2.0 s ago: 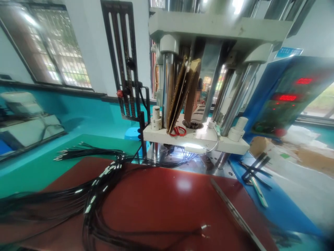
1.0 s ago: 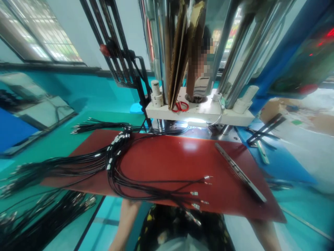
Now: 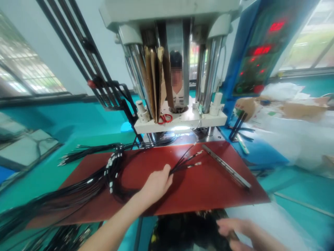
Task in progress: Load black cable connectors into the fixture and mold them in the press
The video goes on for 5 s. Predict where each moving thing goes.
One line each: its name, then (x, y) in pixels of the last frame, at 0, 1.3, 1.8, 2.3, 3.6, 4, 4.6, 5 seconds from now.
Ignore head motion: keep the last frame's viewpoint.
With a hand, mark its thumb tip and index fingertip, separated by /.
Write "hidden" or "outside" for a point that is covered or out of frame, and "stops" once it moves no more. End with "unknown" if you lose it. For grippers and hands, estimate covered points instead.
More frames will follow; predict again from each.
black cable bundle with metal connectors: (133, 193) (132, 164) (149, 164) (167, 167) (174, 180) (173, 177) (175, 177) (175, 180)
left hand: (170, 176)/(169, 176) (145, 139)/(150, 140) (163, 153)/(163, 157) (184, 158)/(183, 162) (201, 162)/(199, 168) (199, 156)/(197, 161) (201, 158)/(198, 165) (201, 161)/(201, 166)

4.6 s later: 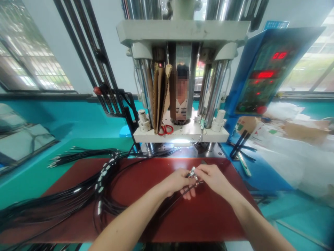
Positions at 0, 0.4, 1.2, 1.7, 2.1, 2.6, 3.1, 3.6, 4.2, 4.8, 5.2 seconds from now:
black cable bundle with metal connectors: (170, 199) (169, 203) (159, 213) (163, 214) (163, 218) (162, 217) (160, 218) (157, 218) (154, 217) stops
long metal fixture bar: (228, 193) (228, 193) (219, 184) (197, 181) (197, 178) (197, 177) (194, 177) (192, 177) (194, 177) (193, 178) (190, 176)
left hand: (200, 178)/(196, 186) (199, 181)/(199, 186) (196, 187)/(193, 186) (198, 195)/(198, 198) (199, 198)/(197, 199) (199, 196)/(197, 197) (196, 191)/(195, 192) (194, 194)/(192, 196) (189, 178)/(188, 188) (192, 184)/(188, 190) (191, 183)/(189, 189)
right hand: (195, 168)/(196, 177) (186, 165)/(181, 160) (233, 204)/(231, 204) (205, 186)/(199, 181) (203, 187)/(199, 180) (202, 188)/(198, 180) unknown

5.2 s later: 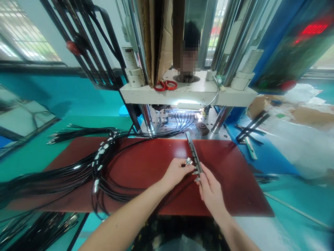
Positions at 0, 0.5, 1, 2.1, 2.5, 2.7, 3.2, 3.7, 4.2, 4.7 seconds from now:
left hand: (196, 165)/(192, 171) (190, 160)/(186, 164) (193, 166)/(190, 169) (189, 158)/(184, 162) (174, 143)/(173, 148) (178, 150)/(174, 154) (183, 156)/(179, 158) (181, 153)/(178, 155) (178, 154)/(176, 157) (178, 152)/(176, 155)

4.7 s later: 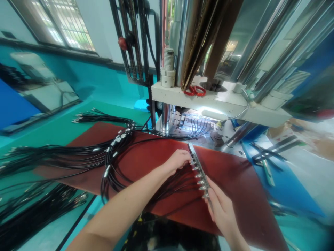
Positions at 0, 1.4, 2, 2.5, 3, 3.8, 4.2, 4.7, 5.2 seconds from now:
black cable bundle with metal connectors: (159, 193) (177, 176) stops
long metal fixture bar: (201, 174) (194, 170) stops
black cable bundle with molded plugs: (149, 132) (165, 137) (165, 135) (196, 159) (210, 191) (217, 204) (220, 214) (220, 207) (218, 199)
long metal fixture bar: (199, 119) hidden hidden (191, 128) (212, 144) (231, 178) (235, 180) stops
translucent plastic runner: hidden hidden hidden (195, 129) (220, 157) (224, 168) (229, 177) outside hidden
left hand: (191, 159)/(189, 162) (186, 144)/(185, 139) (183, 142)/(186, 137) (202, 168)/(205, 164) (222, 195)/(218, 205) (231, 206)/(226, 216) (238, 221)/(228, 231) (233, 208)/(227, 216) (231, 201)/(224, 205)

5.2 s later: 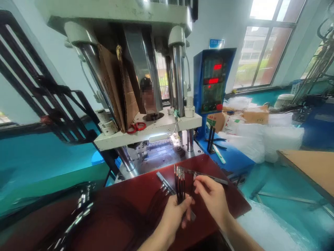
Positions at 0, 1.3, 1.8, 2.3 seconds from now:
black cable bundle with metal connectors: (152, 207) (152, 207) (154, 226) (155, 250)
long metal fixture bar: (173, 193) (173, 193) (181, 189) (190, 184)
black cable bundle with molded plugs: (180, 202) hidden outside outside

